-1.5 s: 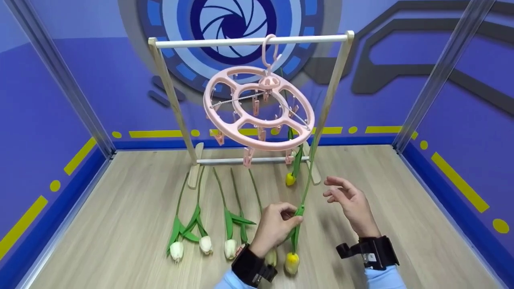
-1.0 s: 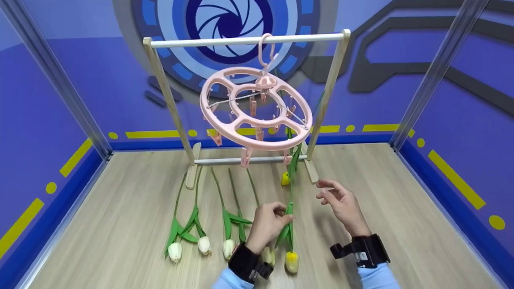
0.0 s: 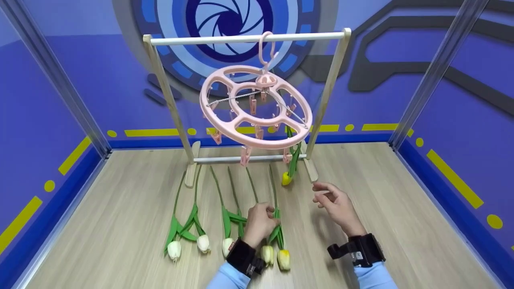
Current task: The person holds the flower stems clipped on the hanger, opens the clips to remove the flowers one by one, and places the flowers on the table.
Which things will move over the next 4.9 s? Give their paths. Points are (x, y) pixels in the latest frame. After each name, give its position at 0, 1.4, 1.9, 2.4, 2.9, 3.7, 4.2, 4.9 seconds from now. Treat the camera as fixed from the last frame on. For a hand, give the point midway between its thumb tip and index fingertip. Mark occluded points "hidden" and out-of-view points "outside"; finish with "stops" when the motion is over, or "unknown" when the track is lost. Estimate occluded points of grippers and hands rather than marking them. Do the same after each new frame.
bright yellow tulip: (294, 156) (294, 156) (294, 156) (294, 156) (294, 156) (310, 155) (312, 170) (312, 178)
left hand: (281, 219) (280, 211) (289, 193) (290, 160) (296, 158) (303, 160) (286, 165) (279, 175)
right hand: (316, 192) (317, 192) (321, 174) (323, 156) (319, 143) (312, 145) (311, 160) (310, 176)

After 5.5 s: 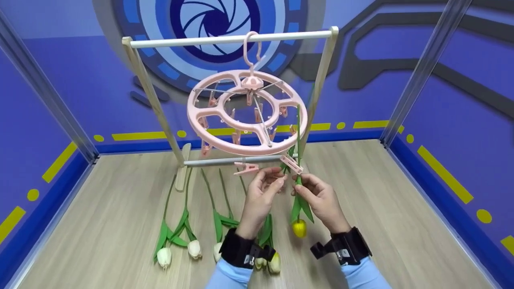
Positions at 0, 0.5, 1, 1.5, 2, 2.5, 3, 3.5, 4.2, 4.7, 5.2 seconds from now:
bright yellow tulip: (299, 183) (294, 186) (292, 185) (288, 187) (288, 186) (289, 186) (289, 186) (290, 186) (293, 187) (296, 186) (299, 187)
left hand: (284, 177) (280, 167) (278, 168) (276, 166) (275, 169) (275, 170) (276, 169) (275, 169) (274, 169) (273, 167) (268, 164)
right hand: (297, 185) (292, 190) (291, 192) (288, 196) (289, 197) (290, 197) (290, 197) (290, 197) (292, 196) (296, 195) (299, 194)

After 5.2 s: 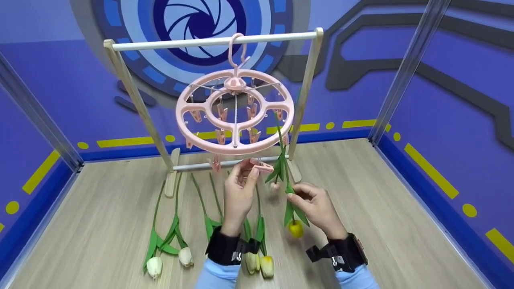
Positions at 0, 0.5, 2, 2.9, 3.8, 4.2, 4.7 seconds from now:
bright yellow tulip: (289, 189) (292, 189) (307, 187) (296, 203) (280, 218) (278, 220) (276, 222)
left hand: (257, 167) (254, 168) (240, 179) (243, 180) stops
right hand: (290, 196) (292, 195) (309, 192) (299, 206) (285, 221) stops

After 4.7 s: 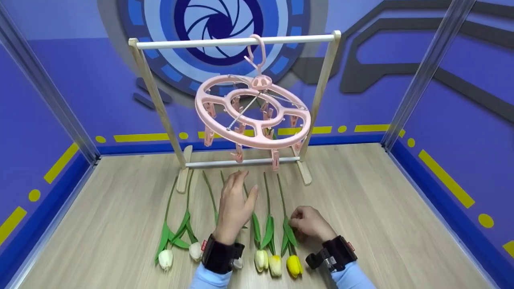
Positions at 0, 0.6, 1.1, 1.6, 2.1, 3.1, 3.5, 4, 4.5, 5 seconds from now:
pink tulip: (272, 134) (272, 134) (272, 134) (272, 134) (272, 134) (272, 134) (272, 134) (272, 134) (272, 134) (289, 167)
pink round clip hanger: (253, 110) (253, 110) (253, 110) (253, 110) (252, 110) (255, 110) (253, 112) (249, 113) (247, 114) (241, 114)
left hand: (256, 181) (256, 182) (257, 182) (258, 181) (265, 183) (278, 169) (278, 164) (263, 175) (241, 170) (221, 169)
right hand: (292, 225) (296, 223) (304, 195) (316, 143) (313, 127) (303, 147) (293, 155) (308, 155) (309, 145) (294, 157)

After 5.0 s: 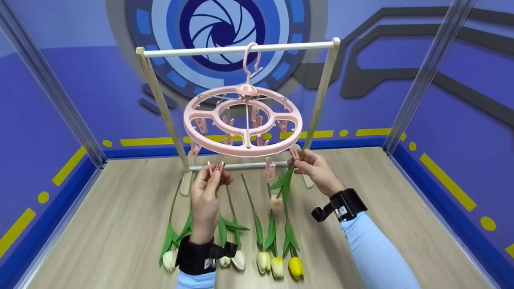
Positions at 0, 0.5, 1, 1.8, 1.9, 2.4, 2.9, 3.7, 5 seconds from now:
pink tulip: (291, 170) (295, 174) (294, 183) (297, 186) (297, 186) (296, 184) (292, 186) (293, 183) (301, 184)
pink round clip hanger: (243, 118) (248, 118) (259, 113) (253, 115) (254, 115) stops
left hand: (224, 171) (248, 185) (283, 177) (283, 158) (283, 158) (284, 158) (281, 160) (279, 164) (281, 167)
right hand: (295, 160) (295, 166) (290, 171) (287, 175) (288, 175) (290, 186) (289, 190) (289, 191) (293, 192)

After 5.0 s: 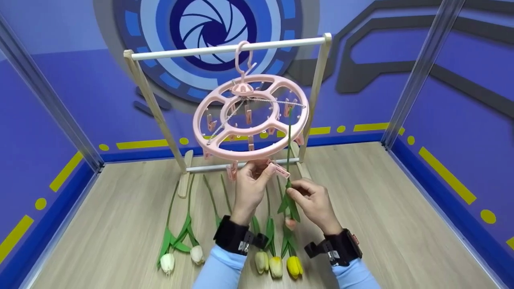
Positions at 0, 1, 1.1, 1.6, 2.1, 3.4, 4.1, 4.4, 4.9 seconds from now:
pink tulip: (289, 186) (290, 189) (290, 189) (293, 189) (297, 190) (313, 186) (325, 186) (325, 189) (324, 196)
left hand: (275, 166) (272, 165) (271, 165) (271, 165) (268, 163) (260, 168) (252, 179) (252, 183) (251, 188)
right hand: (289, 191) (291, 193) (292, 193) (294, 193) (299, 195) (315, 190) (327, 190) (327, 194) (324, 200)

